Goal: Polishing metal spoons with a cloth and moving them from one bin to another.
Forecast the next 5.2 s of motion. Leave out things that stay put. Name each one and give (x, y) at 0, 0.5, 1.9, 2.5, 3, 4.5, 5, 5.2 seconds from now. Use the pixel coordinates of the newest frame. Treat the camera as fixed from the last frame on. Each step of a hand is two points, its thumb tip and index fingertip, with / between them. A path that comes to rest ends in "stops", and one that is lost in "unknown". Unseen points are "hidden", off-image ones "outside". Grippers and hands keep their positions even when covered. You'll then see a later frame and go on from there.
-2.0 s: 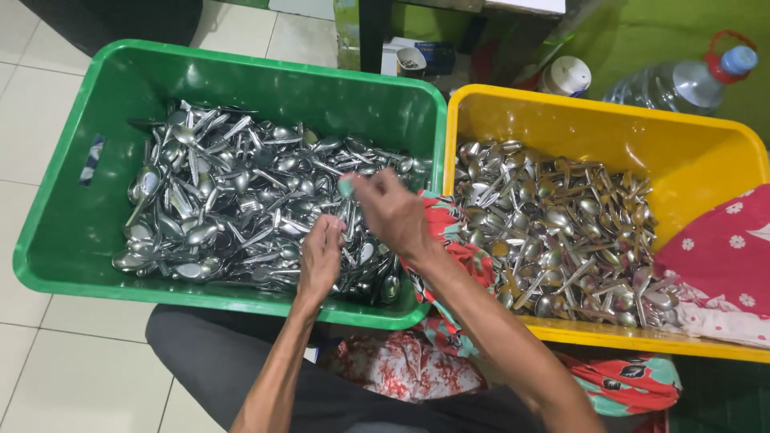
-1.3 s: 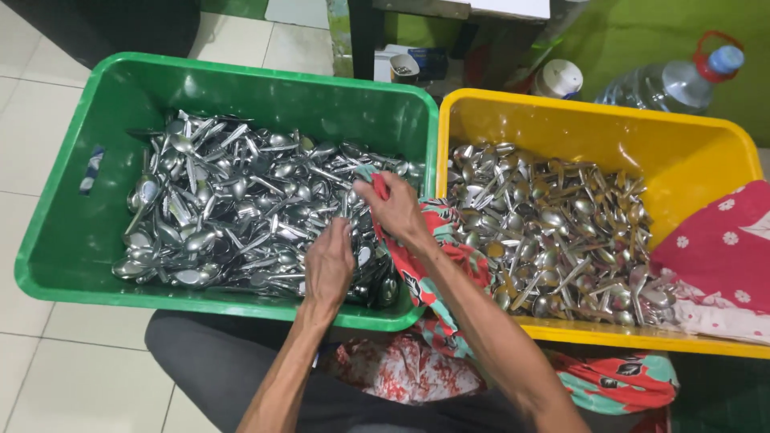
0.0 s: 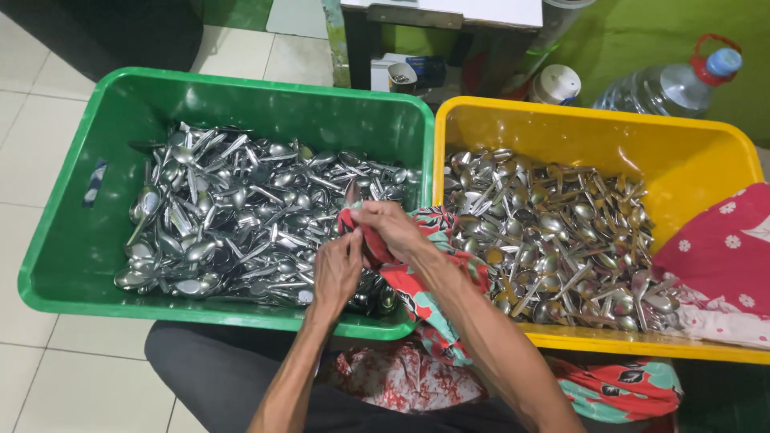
metal spoon: (353, 207) (327, 218) (343, 223) (344, 226) (338, 232) (326, 213) (303, 222) (327, 215)
left hand: (356, 231)/(362, 261) (309, 201)/(330, 222) (329, 240)/(349, 244) (329, 244)/(344, 237) (332, 220)/(331, 206) (308, 191)/(327, 193) (289, 205)/(310, 203) (319, 222)/(337, 226)
right hand: (352, 214)/(361, 223) (336, 234)/(344, 245) (357, 204)/(357, 200) (361, 196)/(358, 191) (338, 231)/(348, 243) (339, 236)/(349, 247) (353, 229)/(344, 244) (354, 213)/(353, 199)

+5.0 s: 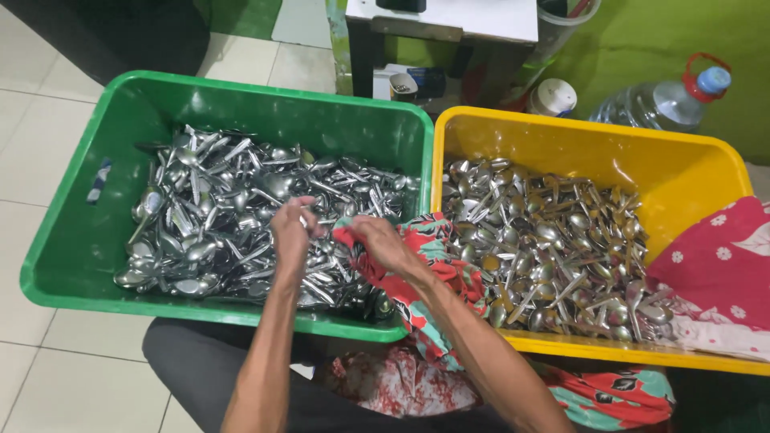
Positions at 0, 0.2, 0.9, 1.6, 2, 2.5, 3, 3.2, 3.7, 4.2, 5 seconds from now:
red and mint floral cloth: (423, 277) (435, 277) (438, 272) (439, 271) (435, 271) (431, 274) (435, 269) (428, 271) (427, 268) (506, 310) (486, 308)
metal spoon: (306, 221) (330, 215) (336, 234) (349, 255) (343, 234) (347, 218) (303, 163) hidden hidden hidden hidden
left hand: (292, 204)/(313, 203) (322, 222)/(339, 226) (337, 245)/(350, 242) (338, 220)/(348, 211) (328, 208)/(352, 201) (334, 204)/(350, 203) (282, 143)/(295, 137) (381, 140)/(369, 106) (405, 258)/(403, 242) (445, 317)/(457, 311) (482, 320)/(470, 318)
right hand: (356, 229)/(346, 243) (357, 214)/(356, 200) (339, 219)/(345, 228) (349, 228)/(362, 233) (344, 223)/(336, 215) (350, 218)/(347, 215) (341, 259)/(334, 260) (348, 244)/(341, 248) (431, 185)/(411, 200) (608, 265)/(577, 262) (512, 330)/(458, 267)

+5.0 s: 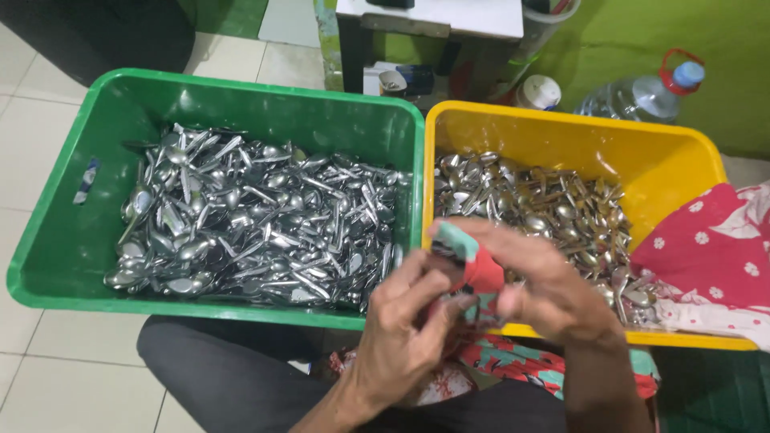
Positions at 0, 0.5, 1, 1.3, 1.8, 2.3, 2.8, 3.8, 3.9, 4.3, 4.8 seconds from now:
red and mint floral cloth: (475, 289) (558, 278) (405, 271) (393, 273) (393, 274) (402, 277) (402, 280) (390, 278) stops
metal spoon: hidden hidden hidden hidden hidden (296, 207) (286, 210) (292, 210) (295, 212) (326, 188) (328, 186)
left hand: (472, 301)/(460, 299) (503, 351)/(498, 310) (387, 281)/(378, 284) (276, 211)/(266, 215) (277, 219)/(270, 219) (284, 206)/(290, 215) (253, 209)/(256, 224) (280, 196)/(278, 208) (282, 198)/(277, 209) (386, 368)/(378, 390) (398, 417)/(397, 414)
right hand: (499, 306)/(448, 252) (590, 270)/(637, 199) (364, 181)/(367, 187) (360, 182)/(353, 191) (351, 190)/(348, 196) (338, 197)/(341, 180) (343, 203)/(345, 193) (332, 235)/(326, 228) (333, 232)/(327, 225) (345, 214)/(343, 211) (345, 211)/(345, 209)

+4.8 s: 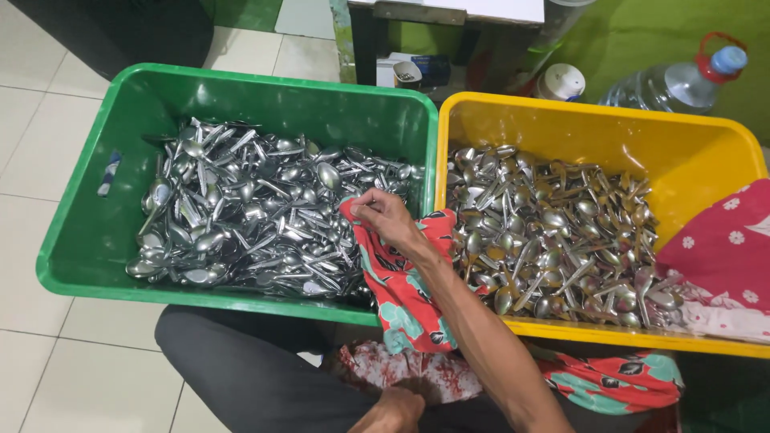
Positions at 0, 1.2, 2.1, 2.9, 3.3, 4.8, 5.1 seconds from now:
metal spoon: (337, 188) (312, 189) (333, 228) (324, 235) (326, 241) (322, 221) (332, 236)
left hand: (407, 419)/(406, 416) (320, 192)/(340, 191) (322, 230)/(340, 243) (325, 247)/(340, 251) (325, 251)/(336, 248) (341, 209)/(321, 204) (305, 190)/(331, 188)
right hand: (354, 212)/(354, 211) (335, 226)/(333, 217) (332, 213)/(336, 212) (331, 218)/(324, 212) (328, 224)/(321, 218) (341, 225)/(346, 228) (343, 212)/(341, 211)

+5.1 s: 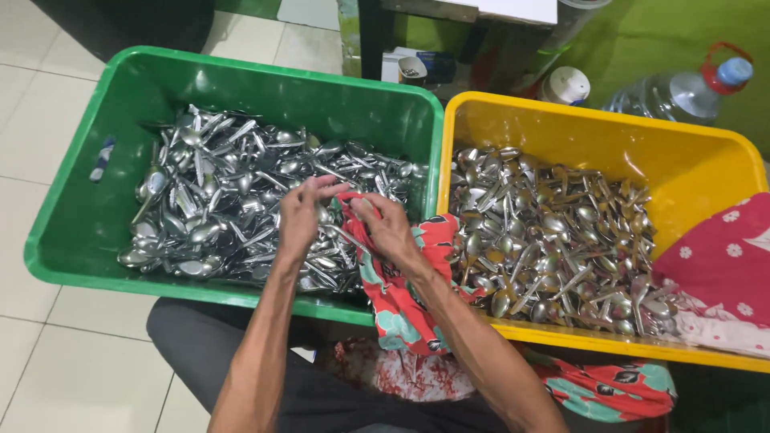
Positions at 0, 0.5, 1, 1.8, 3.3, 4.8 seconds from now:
metal spoon: (337, 229) (301, 189) (305, 196) (351, 215) (327, 218) (340, 219)
left hand: (311, 181)/(338, 180) (292, 173)/(310, 174) (311, 190)/(322, 189) (328, 244)/(340, 235) (303, 195)/(329, 190) (332, 213)/(345, 222)
right hand: (349, 205)/(347, 204) (330, 240)/(319, 224) (334, 231)/(325, 218) (372, 182)/(369, 181) (330, 247)/(326, 245) (354, 206)/(346, 190)

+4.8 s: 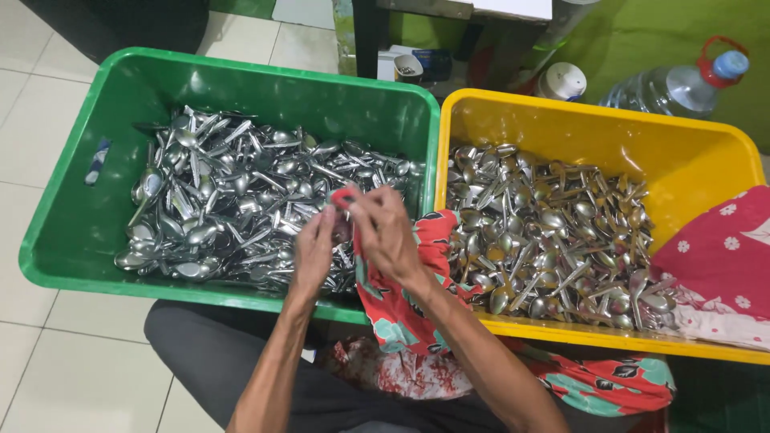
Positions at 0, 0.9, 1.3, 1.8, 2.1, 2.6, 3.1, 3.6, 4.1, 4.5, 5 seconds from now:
red and mint floral cloth: (404, 283) (395, 262) (407, 265) (402, 272) (408, 279) (459, 223) (418, 244) (416, 239) (412, 244) (412, 258) (424, 267)
metal spoon: hidden hidden hidden hidden hidden hidden hidden hidden (206, 196) (289, 191) (341, 195)
left hand: (330, 210)/(344, 219) (344, 224)/(355, 213) (342, 227)/(351, 223) (347, 236)/(383, 228) (347, 213)/(358, 212) (454, 300)/(448, 303) (341, 252)/(338, 242) (205, 160)/(210, 167) (198, 188)/(199, 194) (276, 228)/(284, 228) (326, 233)/(339, 253)
right hand: (352, 204)/(343, 187) (416, 201)/(402, 202) (416, 188)/(415, 190) (407, 191)/(393, 180) (380, 247)/(368, 226) (460, 142)/(465, 96) (423, 145)/(394, 150) (417, 141)/(386, 152) (400, 152)/(381, 161) (376, 165)/(365, 168) (344, 194)/(344, 191)

